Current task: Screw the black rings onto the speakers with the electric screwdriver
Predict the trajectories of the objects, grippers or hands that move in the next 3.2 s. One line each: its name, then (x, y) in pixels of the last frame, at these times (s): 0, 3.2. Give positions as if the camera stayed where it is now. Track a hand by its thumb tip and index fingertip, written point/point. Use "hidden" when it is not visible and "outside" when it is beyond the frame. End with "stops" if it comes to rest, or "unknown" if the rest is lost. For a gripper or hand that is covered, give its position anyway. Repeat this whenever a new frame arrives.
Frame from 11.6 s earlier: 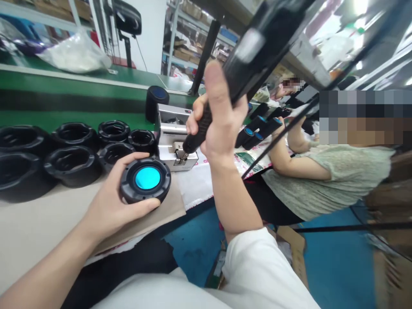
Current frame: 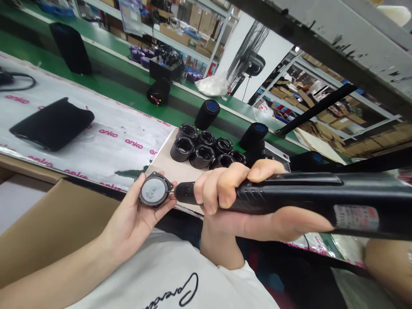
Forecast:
black electric screwdriver: (296, 199) (261, 224)
small round gray speaker diaphragm: (155, 191) (152, 201)
left hand: (147, 178)/(158, 175) (152, 187)/(161, 186)

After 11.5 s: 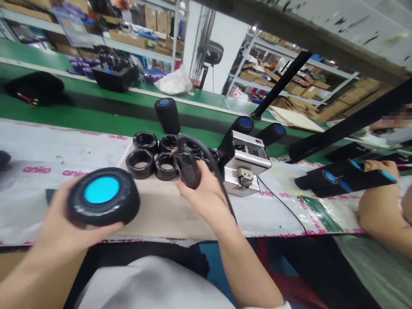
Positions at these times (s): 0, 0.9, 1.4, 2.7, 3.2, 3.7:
black electric screwdriver: (188, 168) (175, 157) (178, 196) (169, 193) (228, 186) (352, 174)
black cylindrical speaker with blue end: (104, 198) (128, 201) (138, 199) (139, 201) (176, 203) (208, 205)
left hand: (125, 212)/(92, 177) (143, 212)/(118, 176) (152, 215)/(113, 172) (154, 216)/(129, 170) unknown
right hand: (180, 182)/(186, 172) (170, 172)/(174, 159) (145, 220)/(151, 180) (139, 226)/(148, 178) (199, 186)/(214, 168) (361, 163)/(312, 166)

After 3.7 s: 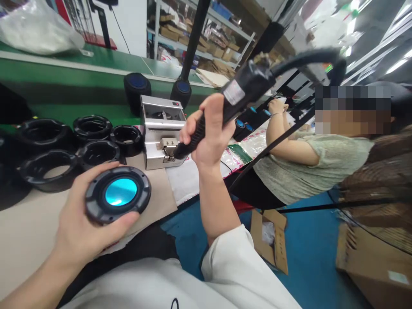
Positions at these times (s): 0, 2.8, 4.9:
black electric screwdriver: (222, 107) (242, 71) hidden
black cylindrical speaker with blue end: (119, 196) (131, 189) (134, 186)
left hand: (132, 203)/(111, 169) (147, 199)/(126, 159) (148, 198)/(128, 159)
right hand: (218, 90)/(201, 112) (186, 38)/(193, 84) unknown

